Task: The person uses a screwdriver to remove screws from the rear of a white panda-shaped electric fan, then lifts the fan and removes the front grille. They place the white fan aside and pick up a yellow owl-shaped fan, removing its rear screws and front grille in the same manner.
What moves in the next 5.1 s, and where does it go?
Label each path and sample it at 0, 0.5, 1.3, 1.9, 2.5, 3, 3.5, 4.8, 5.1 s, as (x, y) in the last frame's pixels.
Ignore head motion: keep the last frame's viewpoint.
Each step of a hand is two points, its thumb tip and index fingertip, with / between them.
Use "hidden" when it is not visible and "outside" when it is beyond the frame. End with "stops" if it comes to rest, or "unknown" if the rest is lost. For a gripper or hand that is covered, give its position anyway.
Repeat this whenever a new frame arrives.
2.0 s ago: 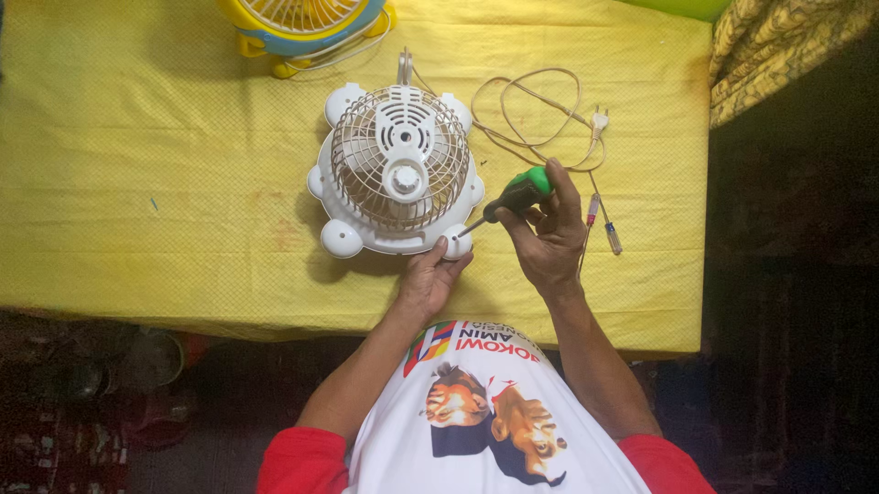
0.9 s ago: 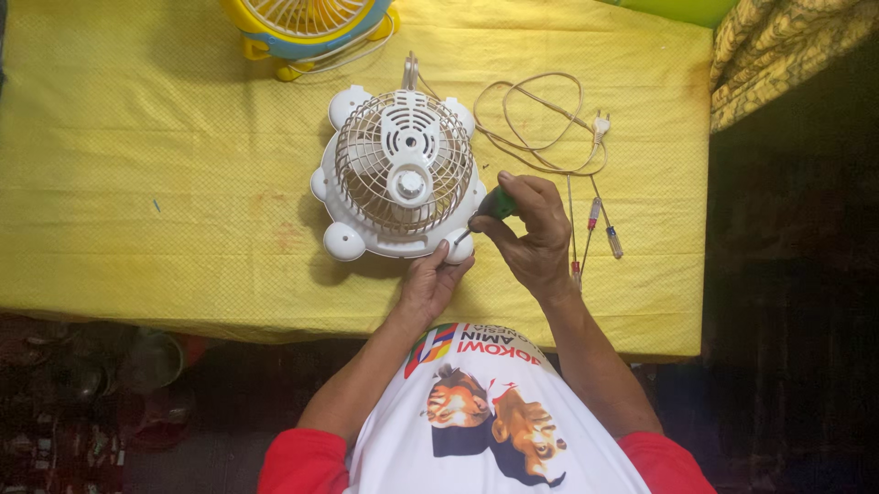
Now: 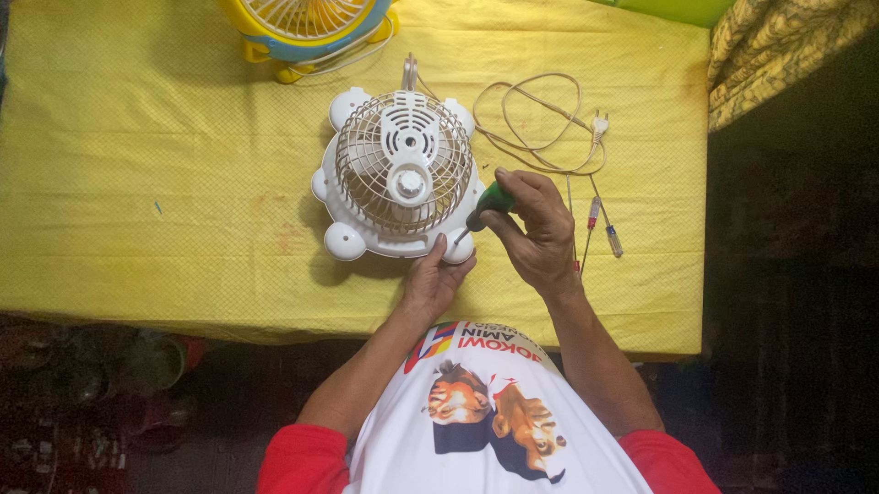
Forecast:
right hand: (484, 217)/(496, 175) (476, 223)/(491, 183) (478, 222)/(487, 173) (468, 224)/(478, 176) (483, 227)/(490, 172) (486, 223)/(494, 170) (488, 228)/(492, 175) (472, 231)/(481, 180) (486, 228)/(489, 176)

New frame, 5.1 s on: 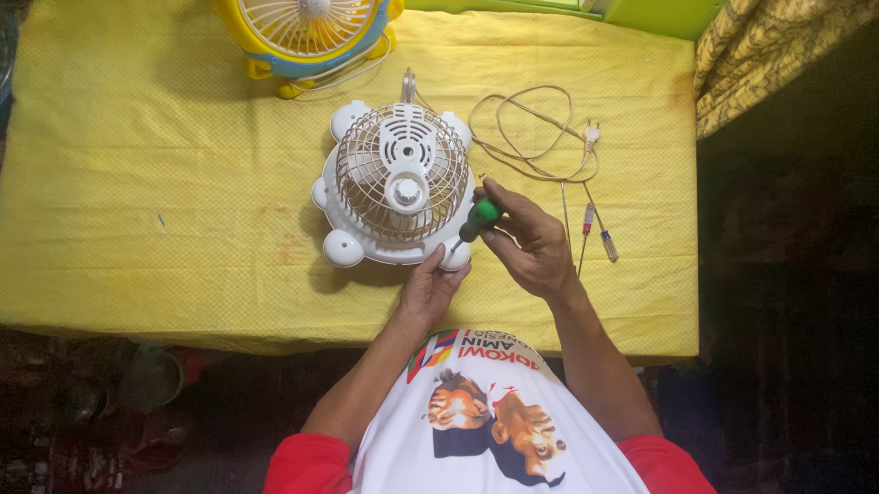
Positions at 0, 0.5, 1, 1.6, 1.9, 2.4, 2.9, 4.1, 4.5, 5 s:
green and black screwdriver: (477, 224) (483, 219) (497, 210) (579, 227) (569, 237) (560, 227) (549, 231) stops
left hand: (440, 248)/(447, 241) (440, 247)/(447, 240) (441, 247)/(451, 241) (502, 268)/(503, 259) (527, 226)/(524, 214) (521, 205)/(498, 191) (505, 204)/(481, 190) (517, 211)/(508, 190) (368, 148)/(362, 136) (328, 130)/(334, 132)
right hand: (484, 235)/(486, 185) (484, 234)/(490, 188) (499, 220)/(519, 173) (585, 199)/(609, 168) (568, 207)/(587, 177) (555, 196)/(570, 170) (507, 175)/(505, 169) (522, 178)/(515, 180) (502, 192)/(493, 195) (492, 186)/(487, 189)

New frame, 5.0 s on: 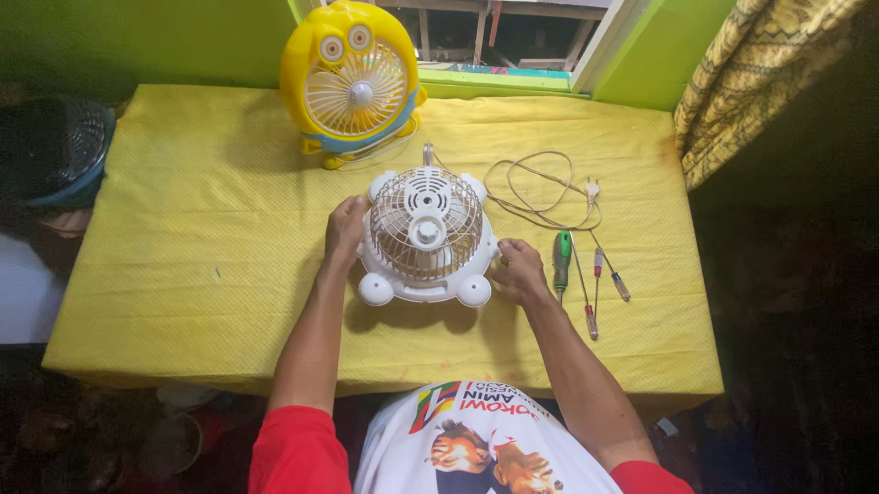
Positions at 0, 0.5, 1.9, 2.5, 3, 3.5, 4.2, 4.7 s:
white panda-shaped fan: (427, 233) (432, 239) (447, 258) (475, 236) (472, 229) (472, 226) (471, 217) (469, 216)
left hand: (358, 198)/(362, 199) (371, 185)/(366, 182) (363, 238)/(362, 226) (386, 232)/(387, 223) (396, 237)/(390, 225) (393, 252)/(395, 242) (443, 285)/(442, 270) (458, 288)/(465, 279)
right hand: (501, 241)/(497, 243) (496, 245)/(493, 244) (514, 227)/(511, 231) (523, 188)/(519, 192) (509, 165)/(508, 172) (550, 203)/(545, 201) (530, 241)/(527, 239) (521, 265)/(524, 259)

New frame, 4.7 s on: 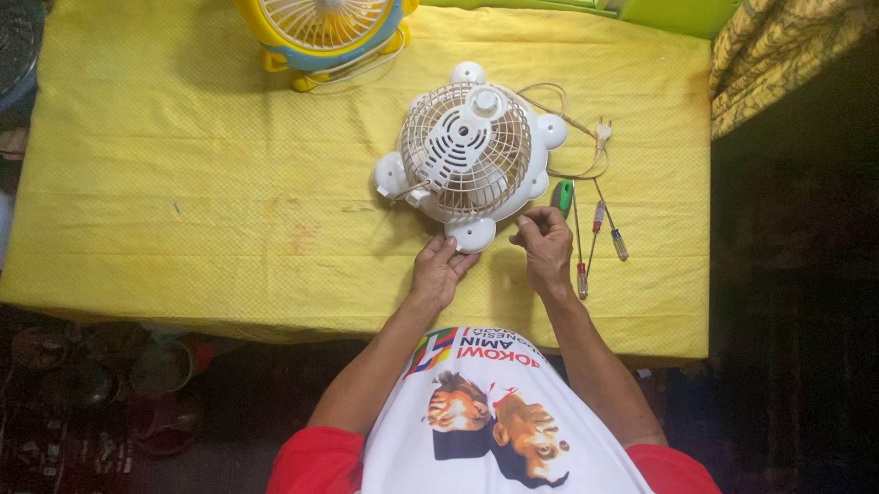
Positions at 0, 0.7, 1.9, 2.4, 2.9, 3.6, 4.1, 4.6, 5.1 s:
green and black screwdriver: (558, 214) (558, 214) (558, 214) (558, 214) (563, 227) (564, 228) (584, 222) (554, 232) (543, 232)
left hand: (452, 239)/(459, 228) (472, 241)/(466, 222) (468, 253)/(461, 241) (468, 255)/(457, 242) (465, 256)/(445, 233) (462, 241)/(452, 226) (450, 212)/(429, 167) (455, 209)/(439, 169) (443, 213)/(427, 171)
right hand: (523, 218)/(526, 211) (507, 241)/(500, 226) (482, 246)/(484, 239) (482, 247)/(482, 235) (550, 219)/(558, 209) (545, 219)/(570, 194) (566, 224)/(580, 211) (530, 239)/(544, 217) (525, 244)/(543, 216)

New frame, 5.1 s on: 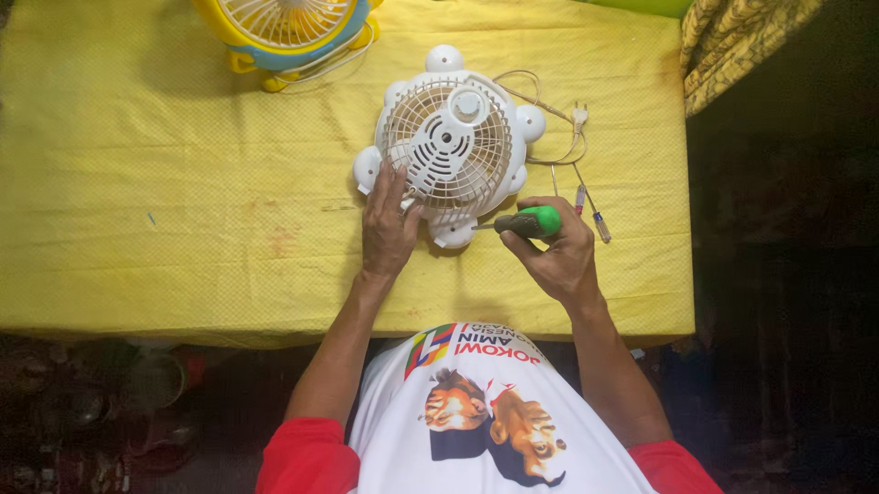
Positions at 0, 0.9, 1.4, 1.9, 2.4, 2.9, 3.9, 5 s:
green and black screwdriver: (519, 222) (488, 218) (478, 219) (470, 221) (472, 222) (471, 226) (465, 231) (465, 233)
left hand: (421, 209)/(402, 167) (424, 211)/(409, 168) (424, 209)/(415, 172) (457, 240)/(461, 211) (467, 239)/(472, 209) (468, 246)/(471, 214) stops
right hand: (506, 235)/(521, 205) (479, 229)/(506, 181) (470, 231)/(488, 187) (468, 237)/(475, 196) (472, 240)/(479, 197) (467, 243)/(477, 206) (480, 243)/(467, 215) (479, 251)/(466, 218)

